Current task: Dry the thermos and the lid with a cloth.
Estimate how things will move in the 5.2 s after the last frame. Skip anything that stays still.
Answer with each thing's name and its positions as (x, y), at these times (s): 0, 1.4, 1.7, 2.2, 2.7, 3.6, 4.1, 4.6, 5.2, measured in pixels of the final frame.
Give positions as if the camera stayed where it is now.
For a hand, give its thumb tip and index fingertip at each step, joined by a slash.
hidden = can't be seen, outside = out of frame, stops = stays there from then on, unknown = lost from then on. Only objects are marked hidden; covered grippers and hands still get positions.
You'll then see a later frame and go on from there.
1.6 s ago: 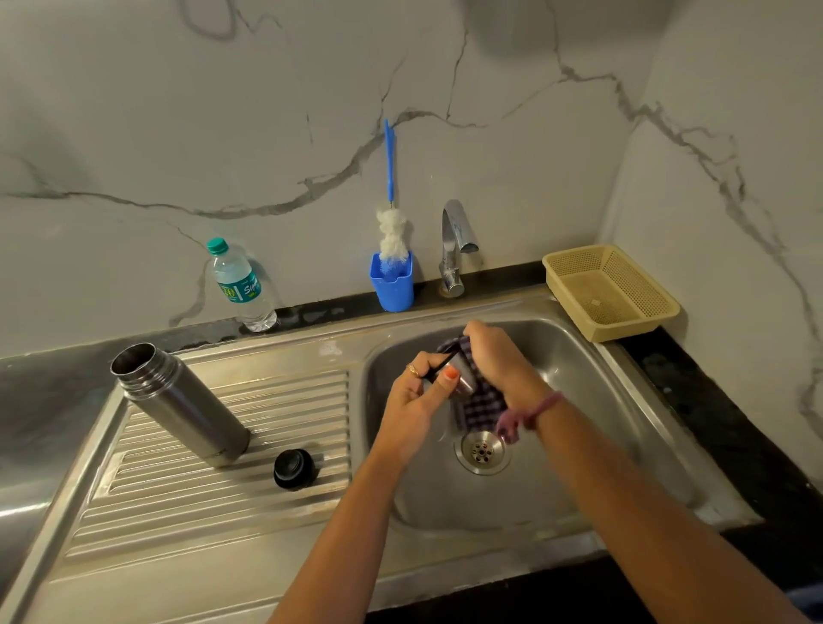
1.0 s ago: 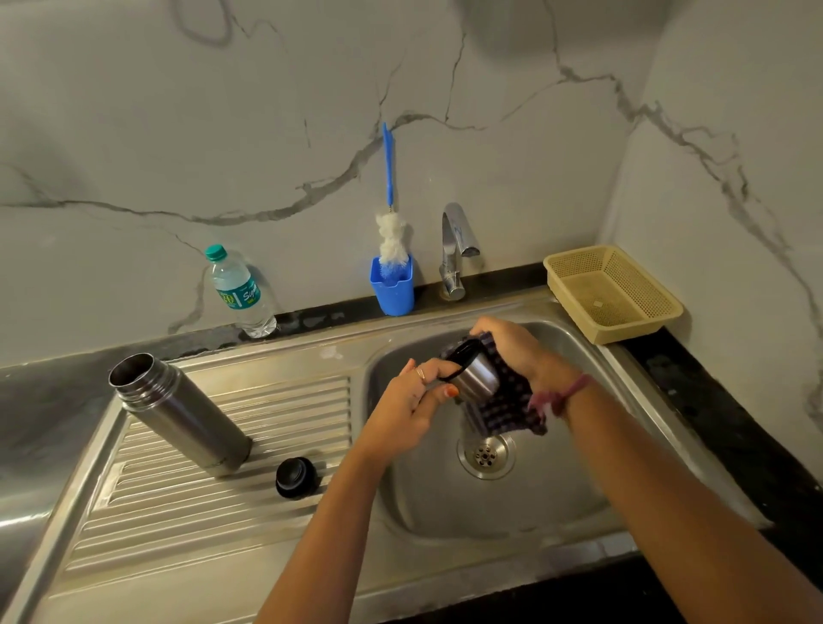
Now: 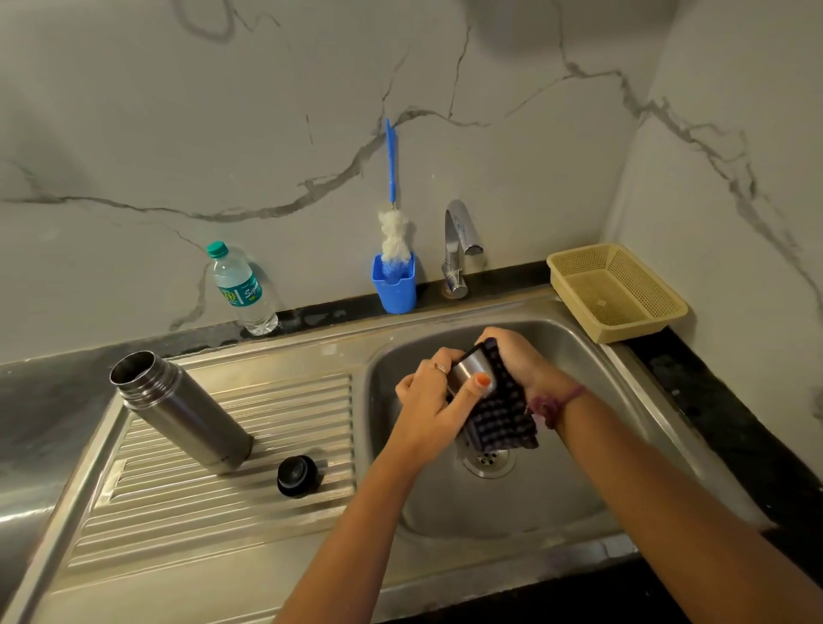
steel thermos cup lid: (472, 373) (470, 354) (471, 366) hidden hidden (450, 387) (413, 376) (340, 373) (311, 413)
dark checkered cloth: (502, 409) (470, 330) (491, 344) (517, 336) (511, 355) (477, 411) (433, 419) (415, 448) (411, 438)
left hand: (482, 373)/(479, 368) (471, 376)/(487, 372) (471, 377)/(485, 372) (454, 378)/(474, 383) (437, 382)/(453, 390) (446, 390)/(464, 393) (406, 397)/(417, 389) (325, 378)/(339, 376) (332, 424)/(289, 378)
right hand: (478, 345)/(486, 349) (488, 315)/(468, 326) (502, 345)/(481, 318) (455, 375)/(438, 344) (439, 390)/(426, 358) (442, 348)/(446, 368) (439, 370)/(432, 382) (434, 403)/(404, 414) (419, 410)/(419, 414)

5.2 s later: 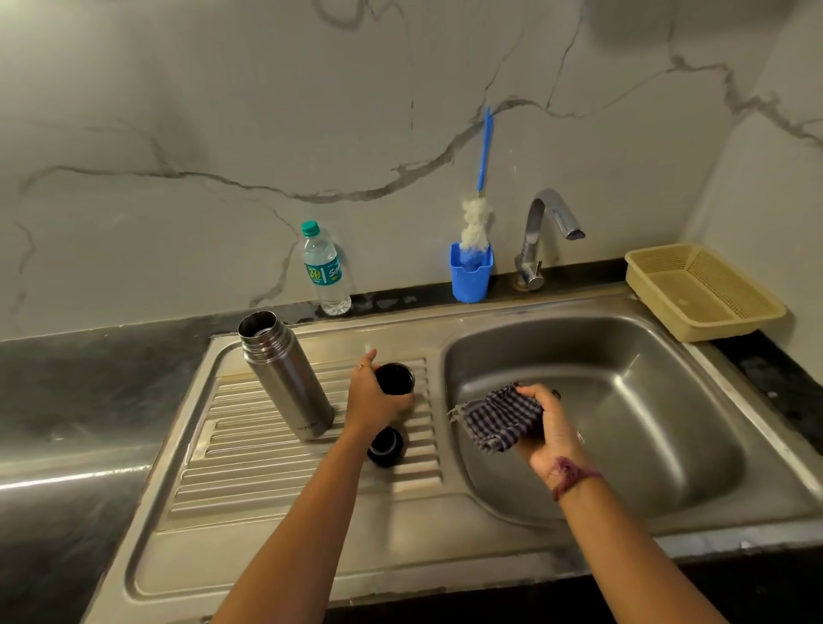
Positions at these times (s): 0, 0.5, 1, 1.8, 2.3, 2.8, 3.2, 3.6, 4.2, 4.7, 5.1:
dark checkered cloth: (502, 416) (511, 417) (512, 405) (503, 416) (501, 410) (497, 405) (508, 397) (561, 396) (677, 335) (679, 288) (667, 301)
left hand: (418, 399)/(374, 353) (415, 393)/(366, 358) (442, 356)/(422, 331) (467, 396)/(488, 401) (491, 396)/(512, 398) (484, 385)/(509, 389) (474, 383)/(499, 384) (521, 394)/(533, 367) (650, 279)/(670, 276) (673, 241)/(697, 223) (675, 268)/(685, 251)
right hand: (512, 389)/(508, 394) (531, 399)/(519, 396) (538, 379)/(513, 376) (513, 377)/(517, 370) (505, 381)/(499, 392) (516, 388)/(506, 383) (552, 386)/(538, 378) (635, 388)/(631, 374) (785, 342)/(807, 331) (762, 312)/(762, 292) (732, 309)/(735, 299)

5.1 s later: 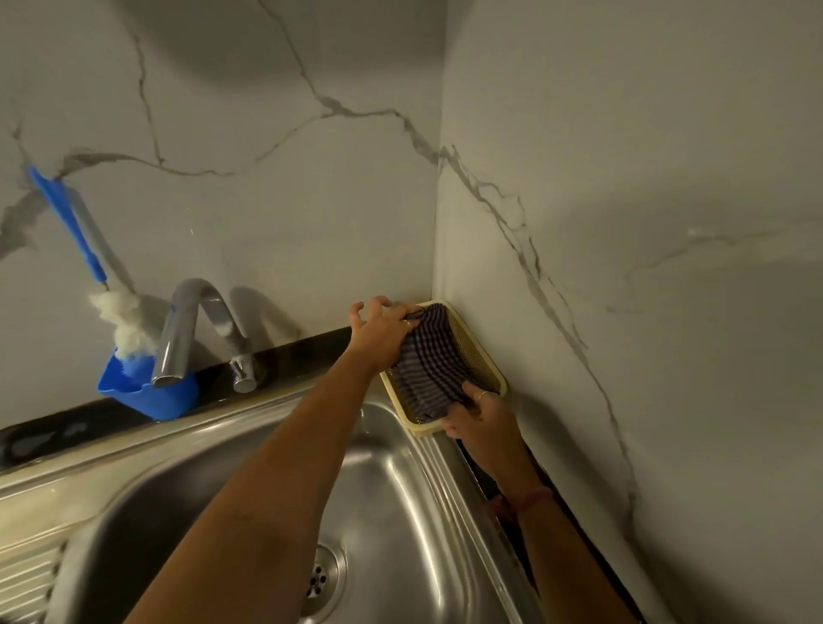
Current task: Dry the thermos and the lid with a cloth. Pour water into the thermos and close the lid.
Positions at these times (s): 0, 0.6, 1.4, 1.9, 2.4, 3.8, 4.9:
dark checkered cloth: (432, 362) (435, 364) (442, 348) stops
clear plastic water bottle with teal label: outside outside outside outside outside outside (52, 594)
left hand: (412, 341)/(425, 316) (401, 344)/(420, 317) (231, 549)/(223, 493) outside outside outside outside
right hand: (447, 406)/(462, 380) (442, 404)/(462, 417) (335, 466)/(339, 454) (61, 569)/(67, 539) outside outside outside

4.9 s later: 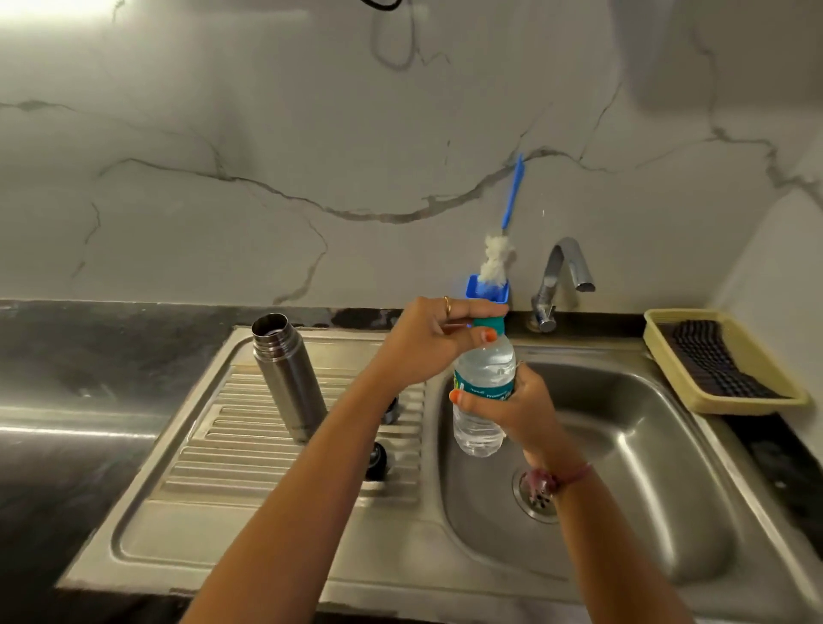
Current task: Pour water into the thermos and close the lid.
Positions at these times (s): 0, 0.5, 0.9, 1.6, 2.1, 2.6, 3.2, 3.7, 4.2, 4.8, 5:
clear plastic water bottle with teal label: (485, 386) (480, 421) (459, 432) (425, 432) (436, 435) (450, 437) (473, 430) (556, 416) (663, 416) (699, 400) (703, 391)
teal bottle cap: (489, 324) (476, 365) (461, 373) (339, 395) (325, 531) (328, 540) stops
stainless steel thermos: (291, 380) (291, 380) (291, 380) (291, 380) (291, 380) (291, 380) (286, 376) (372, 325) (532, 396) (569, 414) (569, 414)
left hand: (486, 334)/(500, 307) (502, 359)/(495, 343) (456, 377)/(482, 347) (357, 410)/(346, 378) (342, 545)/(339, 505) (303, 419)/(260, 402) (313, 380)/(276, 359) (399, 344)/(362, 308) (557, 433)/(518, 372) (589, 456)/(554, 394) (592, 455)/(555, 394)
right hand: (457, 400)/(472, 369) (449, 439)/(469, 400) (427, 450)/(447, 411) (383, 451)/(407, 416) (392, 450)/(413, 420) (405, 450)/(425, 420) (428, 441)/(452, 410) (514, 423)/(537, 397) (625, 426)/(650, 395) (662, 417)/(695, 358) (667, 408)/(696, 350)

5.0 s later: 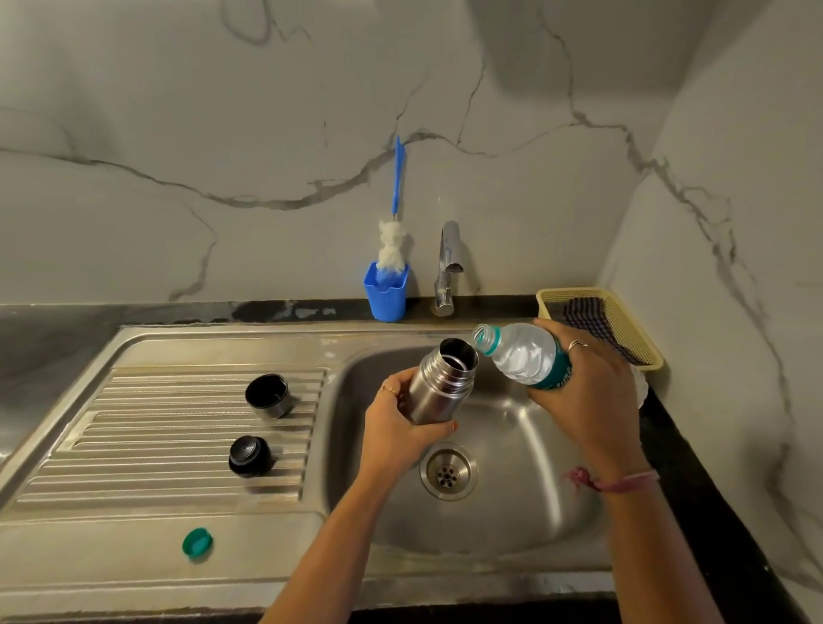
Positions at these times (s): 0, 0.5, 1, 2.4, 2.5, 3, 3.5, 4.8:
clear plastic water bottle with teal label: (556, 362) (568, 355) (574, 352) (572, 356) (572, 355) (569, 355) (569, 356) (562, 357)
stainless steel thermos: (436, 392) (437, 398) (440, 405) (436, 413) (436, 413) (439, 413) (438, 416) (432, 425)
left hand: (456, 430)/(423, 374) (457, 434)/(424, 379) (459, 439)/(424, 386) (457, 445)/(421, 393) (454, 445)/(421, 392) (456, 444)/(423, 387) (456, 446)/(423, 390) (455, 454)/(418, 394)
right hand: (515, 379)/(539, 322) (529, 379)/(550, 314) (541, 379)/(557, 312) (544, 387)/(554, 317) (544, 384)/(554, 316) (541, 383)/(547, 317) (543, 382)/(544, 319) (538, 377)/(534, 322)

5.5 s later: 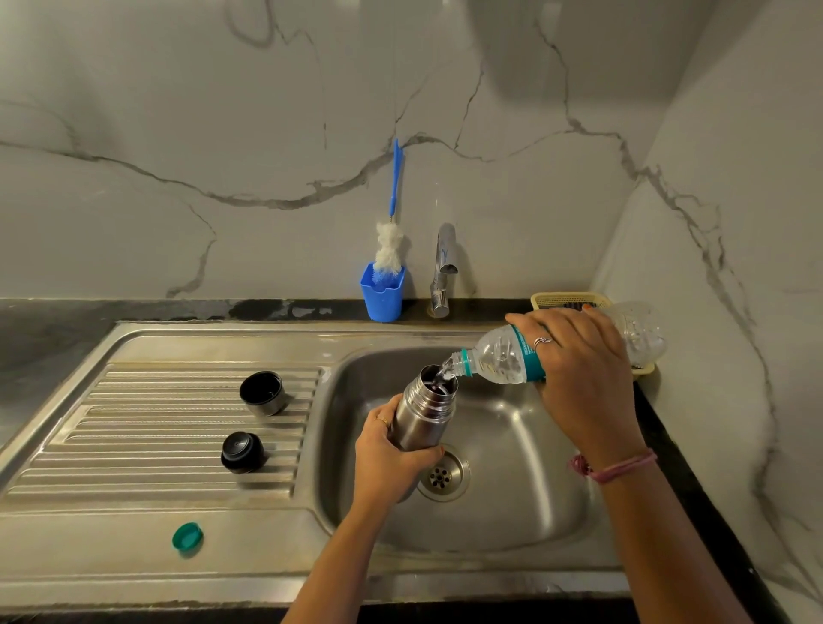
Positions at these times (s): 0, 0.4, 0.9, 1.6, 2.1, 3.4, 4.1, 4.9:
clear plastic water bottle with teal label: (554, 349) (558, 340) (560, 329) (555, 314) (543, 305) (485, 289) (405, 310) (335, 366)
stainless steel thermos: (419, 423) (419, 423) (417, 423) (418, 422) (420, 421) (395, 415) (292, 373) (155, 347)
left hand: (443, 455)/(411, 397) (442, 455)/(410, 396) (439, 455)/(408, 399) (440, 453)/(407, 398) (441, 453)/(408, 398) (420, 445)/(388, 390) (320, 398)/(290, 351) (184, 363)/(159, 325)
right hand: (536, 361)/(524, 312) (535, 351)/(528, 304) (538, 334)/(531, 293) (527, 317)/(516, 283) (517, 299)/(500, 278) (464, 293)/(438, 276) (386, 341)/(394, 277) (306, 383)/(341, 336)

